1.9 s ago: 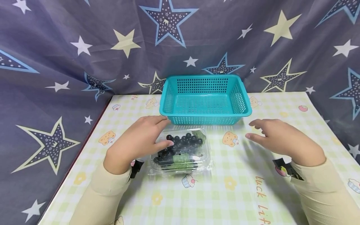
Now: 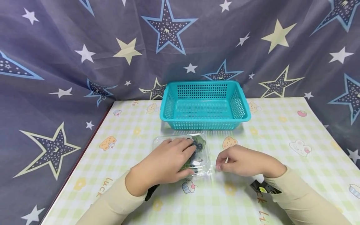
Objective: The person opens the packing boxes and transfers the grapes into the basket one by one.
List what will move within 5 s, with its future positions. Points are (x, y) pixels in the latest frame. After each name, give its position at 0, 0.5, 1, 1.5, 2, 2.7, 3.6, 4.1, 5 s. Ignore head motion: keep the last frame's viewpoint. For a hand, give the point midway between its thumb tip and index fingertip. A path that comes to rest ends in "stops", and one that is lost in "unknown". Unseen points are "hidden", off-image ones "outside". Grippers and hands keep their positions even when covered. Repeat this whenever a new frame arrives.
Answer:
left hand: (190, 159) (194, 159) (197, 162) (197, 162) (195, 161) stops
right hand: (213, 168) (213, 169) (212, 170) (211, 170) (209, 170) (208, 168) (205, 169) stops

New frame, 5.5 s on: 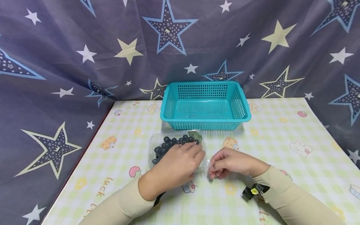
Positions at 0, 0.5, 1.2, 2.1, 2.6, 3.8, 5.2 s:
left hand: (194, 159) (192, 156) (187, 157) (173, 158) (169, 159) (165, 160) (166, 161)

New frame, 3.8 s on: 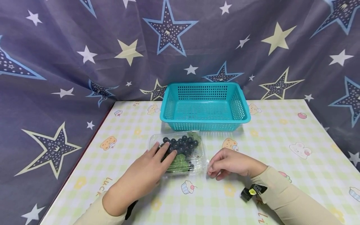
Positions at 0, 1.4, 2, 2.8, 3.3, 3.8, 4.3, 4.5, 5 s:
clear plastic clamshell box: (177, 155) (177, 155) (177, 155) (177, 153) (178, 151) (176, 148) stops
left hand: (165, 161) (165, 161) (163, 156) (163, 140) (160, 125) (149, 116) (145, 113) (142, 114) (139, 115)
right hand: (204, 170) (204, 171) (205, 171) (205, 172) (205, 172) (205, 171) (207, 172) (209, 170) (199, 156)

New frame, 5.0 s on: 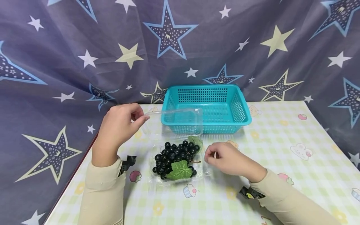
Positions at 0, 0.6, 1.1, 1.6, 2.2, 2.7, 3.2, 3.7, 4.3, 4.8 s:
bunch of black grapes: (176, 160) (176, 160) (176, 161) (175, 163) (176, 163) (178, 161) (181, 155) (186, 151) (197, 142) (210, 133)
right hand: (200, 159) (192, 166) (192, 159) (187, 156) (187, 153) (190, 151) (199, 145) (205, 140) (223, 132) (237, 124)

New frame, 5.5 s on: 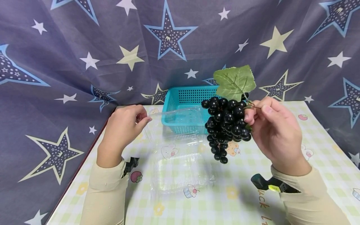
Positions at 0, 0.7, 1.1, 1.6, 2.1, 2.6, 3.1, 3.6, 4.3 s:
bunch of black grapes: (226, 121) (235, 100) (239, 85) (233, 86) (226, 93) (223, 98) (221, 99) (219, 101) (216, 104)
right hand: (256, 113) (262, 87) (263, 71) (250, 75) (242, 86) (238, 90) (236, 93) (235, 93) (227, 96)

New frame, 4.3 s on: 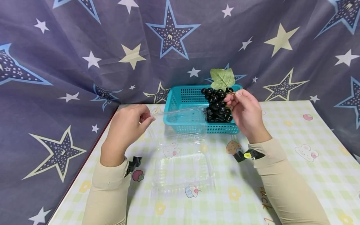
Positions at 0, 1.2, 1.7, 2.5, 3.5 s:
bunch of black grapes: (218, 104) (217, 106) (219, 108) (223, 111) (225, 111)
right hand: (230, 96) (224, 100) (224, 102) (229, 105) (236, 106)

